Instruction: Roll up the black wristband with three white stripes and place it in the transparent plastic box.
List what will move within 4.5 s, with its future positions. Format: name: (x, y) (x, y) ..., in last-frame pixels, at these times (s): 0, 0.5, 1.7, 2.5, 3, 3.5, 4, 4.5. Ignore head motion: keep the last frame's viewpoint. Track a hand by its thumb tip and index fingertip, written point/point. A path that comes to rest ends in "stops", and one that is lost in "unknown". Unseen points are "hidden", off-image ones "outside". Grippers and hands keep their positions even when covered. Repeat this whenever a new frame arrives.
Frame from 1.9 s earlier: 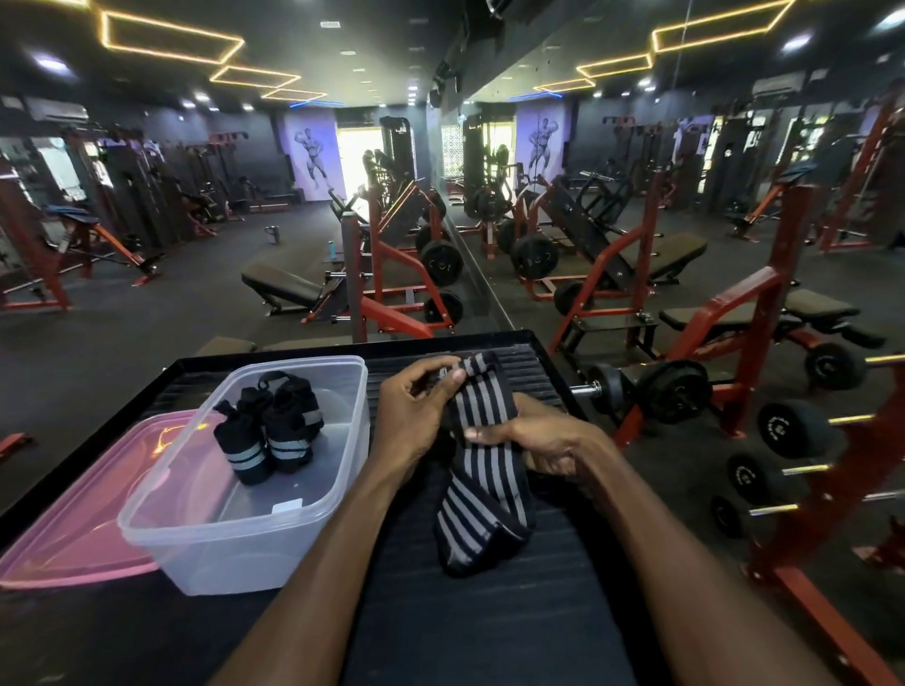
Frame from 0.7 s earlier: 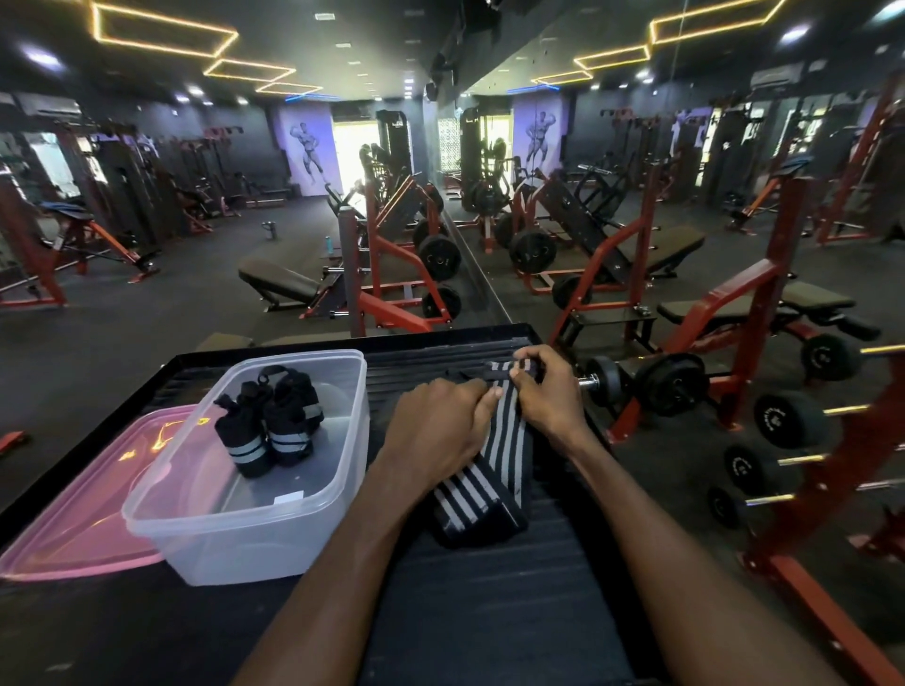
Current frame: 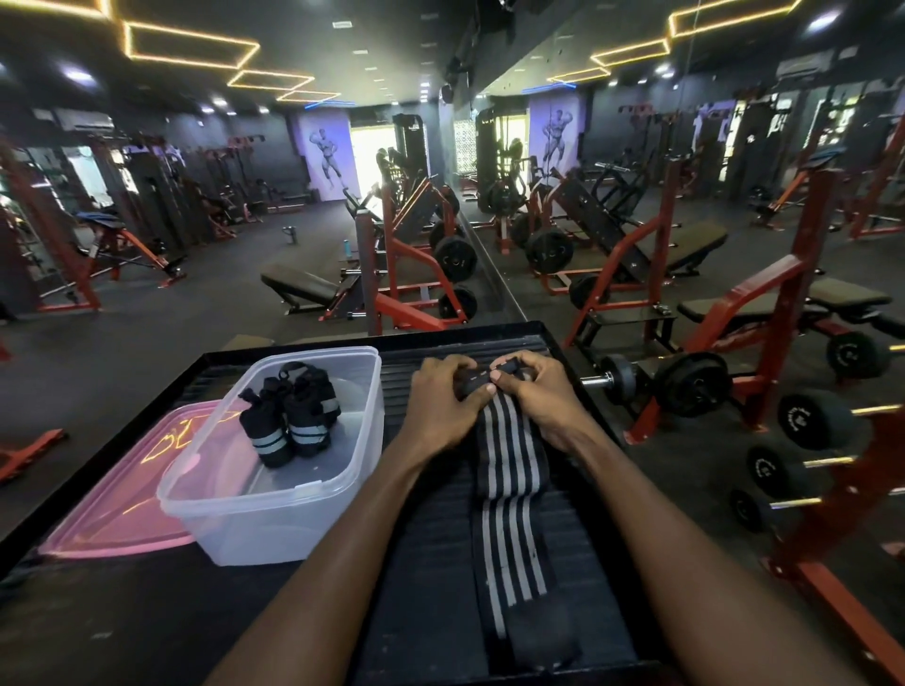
black wristband with white stripes: (511, 502) (511, 506) (511, 504) (505, 501) (507, 505) (511, 498) (505, 484) (508, 486)
left hand: (488, 387)/(481, 377) (478, 390)/(480, 378) (476, 376)/(464, 370) (469, 379)/(471, 374) (472, 384)/(473, 371) (473, 380)/(472, 372) (476, 383)/(476, 376) (473, 371)/(477, 374)

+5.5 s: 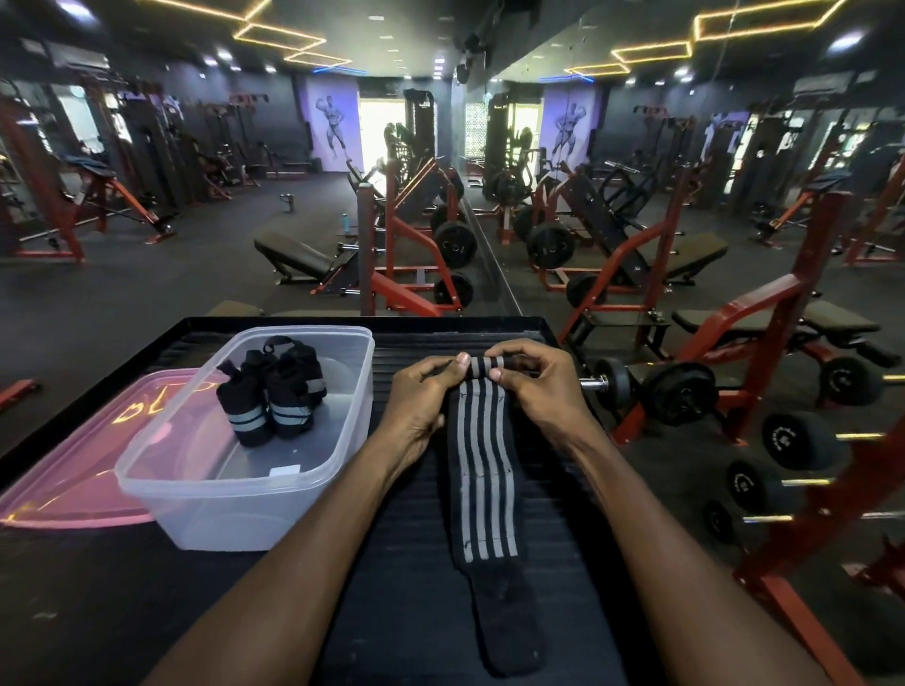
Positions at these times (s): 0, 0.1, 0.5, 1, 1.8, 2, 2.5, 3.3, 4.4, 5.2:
black wristband with white stripes: (485, 495) (491, 494) (485, 484) (487, 464) (482, 438) (486, 443) (488, 432) (479, 415) (472, 380) (476, 380)
left hand: (473, 362)/(475, 364) (471, 363)/(474, 362) (470, 367)/(464, 361) (470, 373)/(467, 363) (469, 374)/(467, 362) (472, 376)/(472, 367) (474, 374)/(470, 375) (463, 373)/(458, 371) (472, 388)/(471, 365) (475, 375)/(457, 369)

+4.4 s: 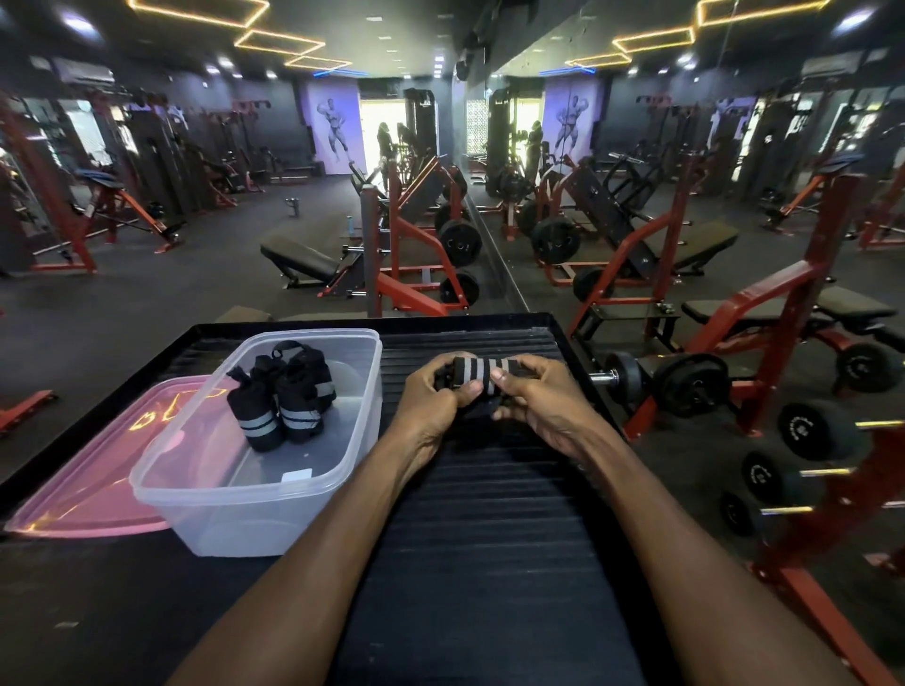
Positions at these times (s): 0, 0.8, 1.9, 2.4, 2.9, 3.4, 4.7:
black wristband with white stripes: (481, 379) (485, 379) (458, 386) (458, 355) (370, 322) (262, 378) (222, 428)
second black striped wristband: hidden hidden (551, 400) (534, 380) (433, 351) (326, 373) (250, 420)
pink plastic lid: (109, 460) (109, 460) (109, 460) (109, 460) (109, 460) (109, 460) (91, 472)
left hand: (481, 387)/(480, 365) (484, 374)/(465, 369) (468, 387)/(444, 367) (471, 360)/(446, 331) (382, 330)/(361, 298) (272, 391)/(254, 367) (153, 412)/(149, 387)
right hand: (490, 372)/(487, 371) (491, 386)/(490, 364) (544, 421)/(551, 394) (522, 406)/(518, 366) (416, 375)/(433, 337) (326, 382)/(342, 348) (242, 431)/(272, 387)

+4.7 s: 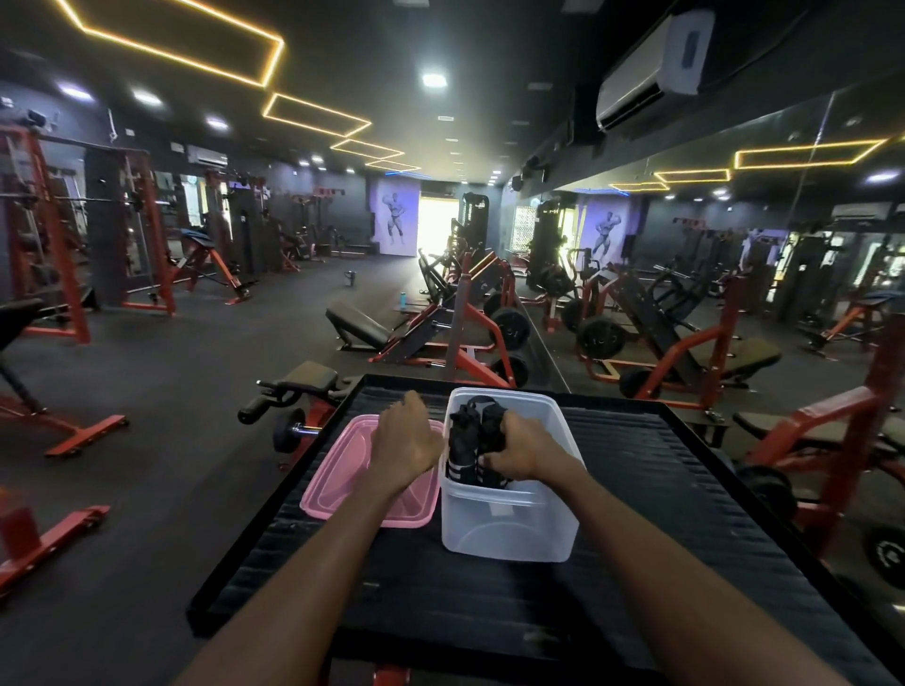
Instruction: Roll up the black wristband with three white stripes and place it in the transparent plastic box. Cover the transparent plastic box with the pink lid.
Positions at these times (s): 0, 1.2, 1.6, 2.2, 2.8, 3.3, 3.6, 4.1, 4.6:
pink plastic lid: (371, 472) (385, 353) (411, 314) (455, 373) (507, 421) (508, 434) (508, 437) (517, 433) (519, 434)
left hand: (426, 433)/(418, 415) (369, 345)/(357, 353) (335, 290)/(338, 302) (382, 365)/(384, 378) (441, 423)/(435, 435) (441, 433)/(441, 450) (445, 435)/(440, 444) (459, 437)/(454, 442) (449, 442)/(447, 443)
right hand: (481, 457)/(493, 428) (434, 421)/(437, 432) (438, 384)/(425, 396) (517, 403)/(508, 405) (562, 427)/(584, 422) (567, 443)/(585, 438) (569, 445)/(589, 441) (578, 439)/(580, 452) (579, 440)/(577, 461)

